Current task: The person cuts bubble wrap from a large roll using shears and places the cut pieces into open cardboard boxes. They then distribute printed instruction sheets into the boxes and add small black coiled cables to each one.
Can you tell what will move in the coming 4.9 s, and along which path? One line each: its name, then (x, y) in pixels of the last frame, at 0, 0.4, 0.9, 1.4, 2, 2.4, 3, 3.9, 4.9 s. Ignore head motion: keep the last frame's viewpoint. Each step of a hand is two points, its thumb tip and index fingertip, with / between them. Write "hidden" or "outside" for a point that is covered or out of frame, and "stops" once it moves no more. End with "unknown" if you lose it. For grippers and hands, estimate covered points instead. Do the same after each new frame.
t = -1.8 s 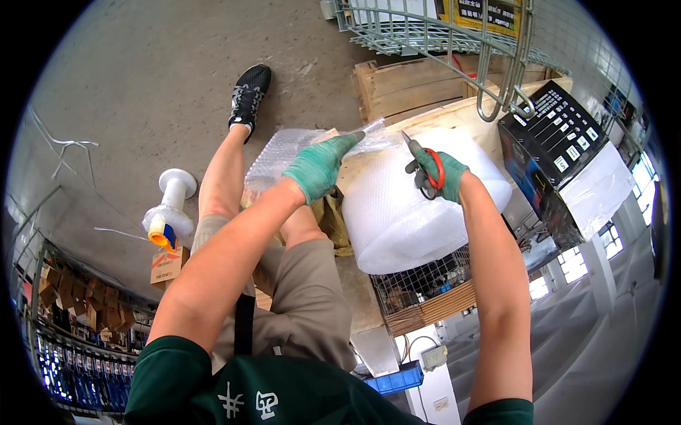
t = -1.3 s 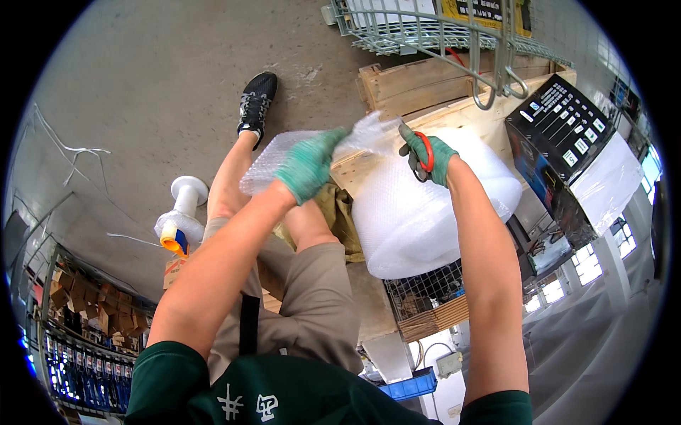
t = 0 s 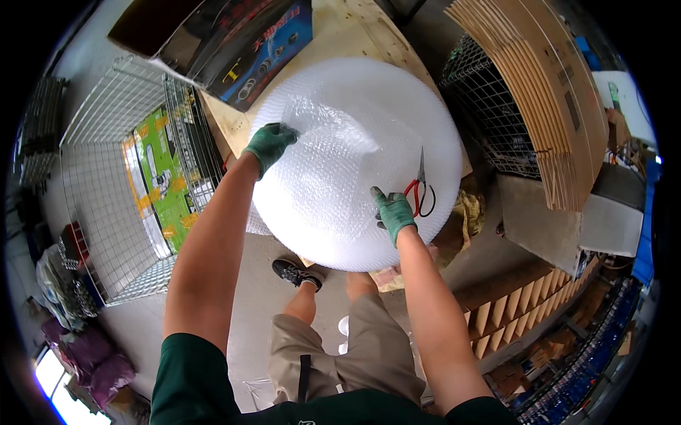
cut bubble wrap sheets: (325, 165) (312, 221) (335, 410) outside outside outside outside (458, 402) (457, 374)
bubble wrap sheet: hidden hidden hidden hidden hidden hidden (473, 421) (491, 373) (464, 314)
left hand: (293, 136)/(294, 134) (257, 194)/(261, 191) (268, 417)/(292, 367) outside outside outside outside/(467, 424) (455, 407)/(456, 404) (467, 380)/(465, 379)
right hand: (370, 190)/(380, 197) (378, 223)/(378, 219) outside/(369, 404) outside outside outside outside (510, 367)/(514, 362) (475, 305)/(481, 298)

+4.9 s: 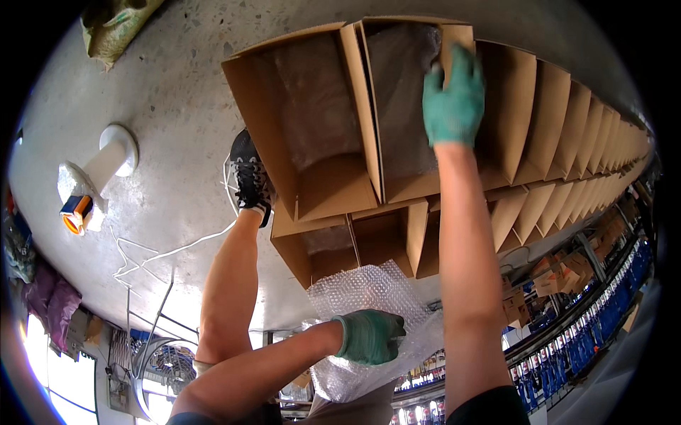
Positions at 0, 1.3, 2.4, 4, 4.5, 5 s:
cut bubble wrap sheets: (367, 313) (414, 312) (388, 316) (434, 252) (397, 247) (402, 228)
left hand: (392, 348)/(392, 339) (397, 309)/(415, 298) (377, 329)/(376, 326) (390, 250)/(393, 234) (344, 257)/(340, 255) (374, 283)/(371, 274)
right hand: (427, 69)/(445, 40) (422, 309)/(417, 294) (478, 325)/(478, 311) (442, 282)/(422, 265) (389, 249)/(395, 230) (380, 233)/(388, 219)

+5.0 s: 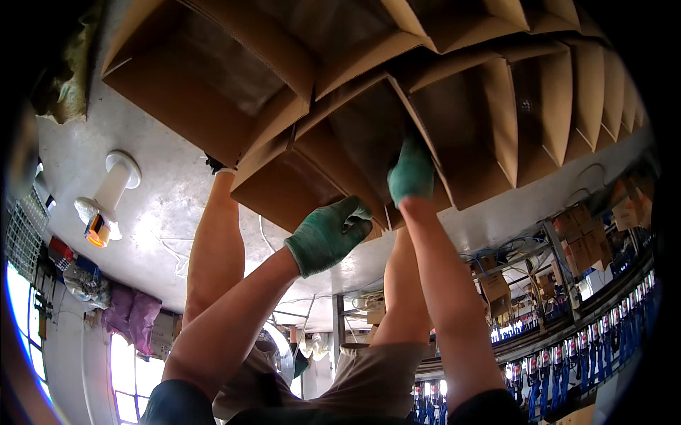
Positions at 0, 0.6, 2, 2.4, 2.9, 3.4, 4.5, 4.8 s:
cut bubble wrap sheets: (367, 133) (356, 131) outside outside outside outside hidden hidden
left hand: (367, 224)/(368, 213) (363, 227)/(360, 216) (252, 336)/(247, 337) (258, 300)/(255, 291) (285, 342)/(283, 333) (308, 357)/(305, 348) (618, 340)/(623, 324) unknown
right hand: (399, 160)/(405, 141) (376, 152)/(373, 139) (470, 361)/(471, 351) (459, 352)/(457, 346) (474, 341)/(472, 335) (483, 336)/(481, 331) (596, 342)/(596, 334) unknown

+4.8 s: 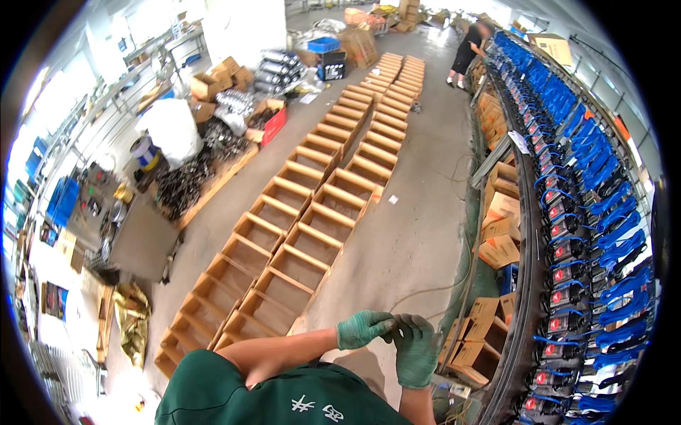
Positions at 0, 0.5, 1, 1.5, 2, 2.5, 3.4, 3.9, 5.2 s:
stack of instruction sheets: (518, 141) (518, 141) (518, 141) (518, 141) (518, 141) (518, 141) (518, 148) (509, 114) (451, 75)
left hand: (393, 324)/(399, 327) (420, 179)/(423, 188) (455, 120)/(456, 126) (466, 91)/(466, 98) (480, 88)/(481, 93) (494, 88)/(493, 92) (462, 90)/(463, 93) (502, 94)/(499, 103) (454, 73)/(454, 77)
right hand: (443, 334)/(418, 317) (467, 186)/(446, 177) (482, 132)/(472, 126) (483, 105)/(477, 99) (490, 104)/(484, 95) (495, 87)/(488, 89) (516, 150)/(518, 149) (514, 115)/(514, 116) (454, 72)/(450, 73)

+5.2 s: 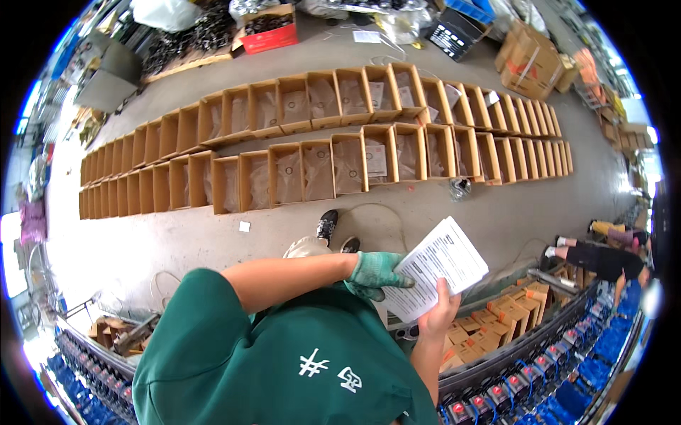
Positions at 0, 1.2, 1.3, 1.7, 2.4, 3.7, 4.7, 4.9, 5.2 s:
stack of instruction sheets: (434, 270) (308, 178) (311, 168) (310, 141) (326, 159) (312, 169) (292, 195) (291, 197) (285, 193)
printed instruction sheet: hidden hidden hidden (342, 150) (357, 102) (321, 108) stops
printed instruction sheet: hidden hidden hidden hidden hidden (349, 171) (328, 196) (339, 168) (319, 159)
left hand: (410, 287)/(415, 282) (306, 207)/(312, 205) (309, 194)/(316, 196) (319, 162)/(322, 164) (324, 177)/(324, 180) (317, 181)/(318, 184) (297, 209)/(298, 209) (293, 212)/(295, 211) (288, 208)/(289, 207)
right hand: (442, 279)/(444, 263) (332, 186)/(336, 192) (340, 172)/(339, 178) (355, 141)/(356, 149) (365, 103)/(373, 106) (349, 169)/(347, 173) (333, 188)/(336, 195) (340, 173)/(349, 174) (315, 180)/(324, 184)

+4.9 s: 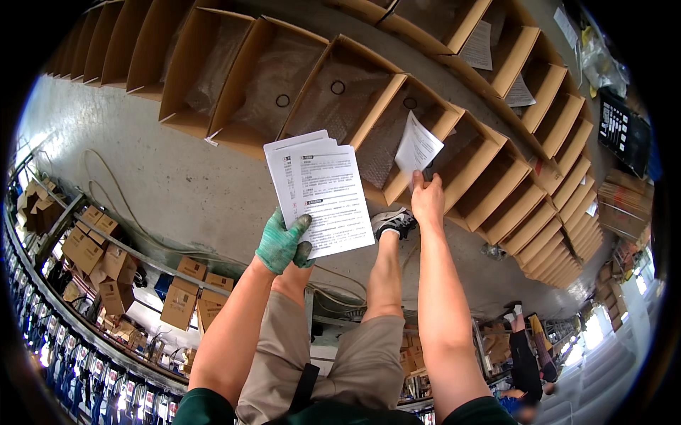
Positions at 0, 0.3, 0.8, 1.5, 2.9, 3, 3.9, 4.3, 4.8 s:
stack of instruction sheets: (321, 197) (317, 192) (272, 179) (236, 147) (222, 157) (227, 160) (235, 154) (242, 83) (272, 93)
printed instruction sheet: (417, 147) (397, 110) stops
printed instruction sheet: hidden hidden (325, 195) (283, 167) (283, 160) (291, 158) (230, 39) hidden hidden
printed instruction sheet: hidden hidden hidden hidden hidden hidden hidden (310, 123) (441, 13)
left hand: (308, 217)/(309, 206) (302, 213)/(303, 202) (287, 215)/(290, 204) (242, 181)/(250, 173) (223, 182)/(225, 174) (221, 183)/(223, 174) (214, 177)/(217, 169) (247, 125)/(250, 113) (252, 117)/(251, 108)
right hand: (420, 172)/(429, 177) (382, 178)/(388, 182) (348, 200)/(346, 204) (328, 178)/(332, 182) (310, 166)/(315, 168) (317, 163)/(321, 165) (177, 221)/(199, 220) (329, 115)/(326, 122) (467, 27)/(476, 41)

